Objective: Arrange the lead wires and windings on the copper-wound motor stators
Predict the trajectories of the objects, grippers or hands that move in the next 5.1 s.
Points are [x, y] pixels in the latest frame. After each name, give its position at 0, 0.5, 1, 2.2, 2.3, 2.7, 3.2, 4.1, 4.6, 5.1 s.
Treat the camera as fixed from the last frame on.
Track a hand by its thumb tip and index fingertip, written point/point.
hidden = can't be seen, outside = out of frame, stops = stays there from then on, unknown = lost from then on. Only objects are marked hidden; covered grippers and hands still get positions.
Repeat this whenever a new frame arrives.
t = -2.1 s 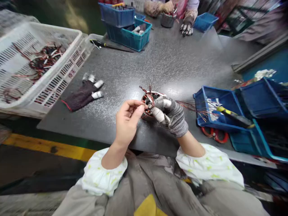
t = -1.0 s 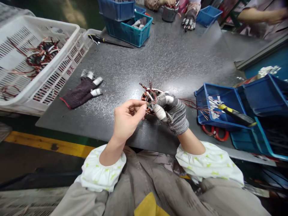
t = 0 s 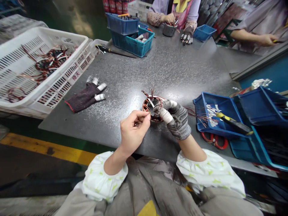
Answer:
left hand: [150, 116]/[149, 117] [153, 117]/[153, 118] [153, 118]/[153, 119] [154, 115]/[150, 109] [153, 115]/[152, 109] [151, 113]/[153, 113] [151, 111]/[150, 113] [151, 113]/[148, 114] [153, 113]/[147, 115] [152, 111]/[147, 116]
right hand: [158, 109]/[158, 111] [158, 109]/[158, 110] [157, 109]/[157, 111] [155, 112]/[154, 112] [155, 111]/[155, 112] [150, 117]/[152, 115] [152, 116]/[154, 115] stops

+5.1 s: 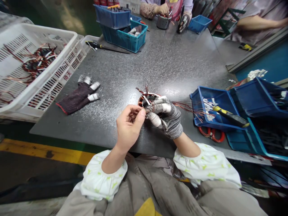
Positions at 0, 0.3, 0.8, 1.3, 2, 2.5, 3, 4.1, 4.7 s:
left hand: [146, 109]/[142, 115] [147, 108]/[142, 115] [144, 106]/[142, 114] [138, 105]/[141, 106] [149, 111]/[147, 110] [146, 109]/[145, 109] [145, 112]/[140, 112] [148, 108]/[147, 107] [148, 107]/[148, 107]
right hand: [148, 114]/[149, 114] [147, 114]/[149, 114] [147, 114]/[149, 114] [149, 112]/[147, 111] [148, 112]/[147, 111] [150, 108]/[149, 111] [150, 109]/[150, 112] [148, 114]/[147, 113] [147, 114]/[147, 114]

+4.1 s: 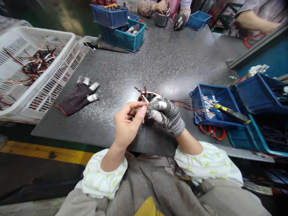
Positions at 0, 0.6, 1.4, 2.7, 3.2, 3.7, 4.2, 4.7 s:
left hand: [147, 107]/[146, 106] [147, 107]/[147, 106] [145, 107]/[147, 108] [141, 107]/[138, 108] [148, 108]/[148, 107] [146, 108]/[143, 108] [146, 108]/[143, 106] [145, 111]/[143, 114]

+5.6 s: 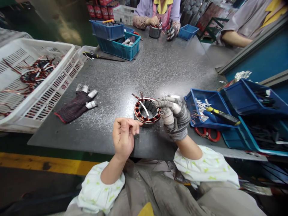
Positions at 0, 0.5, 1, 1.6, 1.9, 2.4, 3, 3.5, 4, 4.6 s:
copper-wound motor stator with lead wires: [147, 112] [144, 115] [135, 115] [139, 116] [140, 122] [141, 124] [137, 124] [140, 125] stops
left hand: [125, 122]/[132, 128] [105, 91]/[109, 105] [97, 78]/[96, 85] [145, 102]/[142, 107] [147, 110]/[144, 115] [148, 123]/[149, 124] [144, 134]/[149, 131] [140, 119]/[143, 119] [141, 116]/[141, 118] [143, 117]/[146, 119]
right hand: [163, 110]/[154, 105] [169, 128]/[170, 131] [201, 177]/[184, 175] [135, 127]/[131, 126] [129, 141]/[125, 137] [128, 142]/[122, 140] [154, 114]/[155, 120] [153, 126]/[152, 123] [155, 127]/[153, 123] [157, 116]/[160, 134]

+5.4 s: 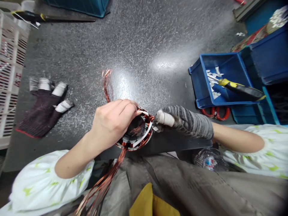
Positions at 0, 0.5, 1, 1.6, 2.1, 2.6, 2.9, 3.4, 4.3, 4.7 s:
copper-wound motor stator with lead wires: [135, 128] [134, 129] [131, 131] [133, 135] [133, 135] [130, 136] [130, 137] [134, 135] [137, 135] [137, 136]
left hand: [139, 114]/[134, 114] [141, 116]/[136, 116] [138, 121]/[138, 120] [139, 141]/[144, 137] [138, 142]/[144, 142] [136, 151]/[135, 151] [131, 161]/[138, 159] [137, 145]/[144, 139] [138, 141]/[143, 140] [135, 142]/[140, 141]
right hand: [151, 117]/[159, 129] [150, 120]/[162, 140] [153, 129]/[162, 127] [157, 140]/[158, 150] [157, 138]/[160, 141] [153, 134]/[161, 148] [157, 136]/[159, 145] [158, 132]/[154, 141] [166, 124]/[165, 128] [159, 121]/[162, 127]

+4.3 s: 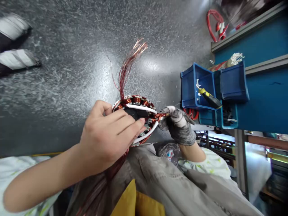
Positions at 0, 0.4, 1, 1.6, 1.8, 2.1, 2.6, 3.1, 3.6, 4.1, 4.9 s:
copper-wound motor stator with lead wires: [135, 121] [134, 121] [133, 121] [151, 122] [150, 124] [140, 121] [145, 129] [142, 129] [144, 130] [141, 130] [145, 131]
left hand: [139, 126]/[144, 125] [137, 126]/[143, 125] [137, 122]/[144, 123] [145, 123]/[153, 124] [146, 118]/[146, 116] [160, 103]/[146, 95] [163, 120]/[147, 108] [155, 121]/[147, 114] [163, 126]/[148, 114] [161, 123]/[146, 114] [159, 123]/[149, 111]
right hand: [169, 112]/[160, 118] [158, 110]/[157, 117] [157, 107]/[154, 117] [185, 109]/[181, 106] [165, 121]/[162, 110] [145, 111]/[141, 106] [155, 116]/[146, 108] [146, 125]/[142, 112] [148, 118]/[143, 110] [147, 113]/[143, 108] [152, 124]/[143, 115]

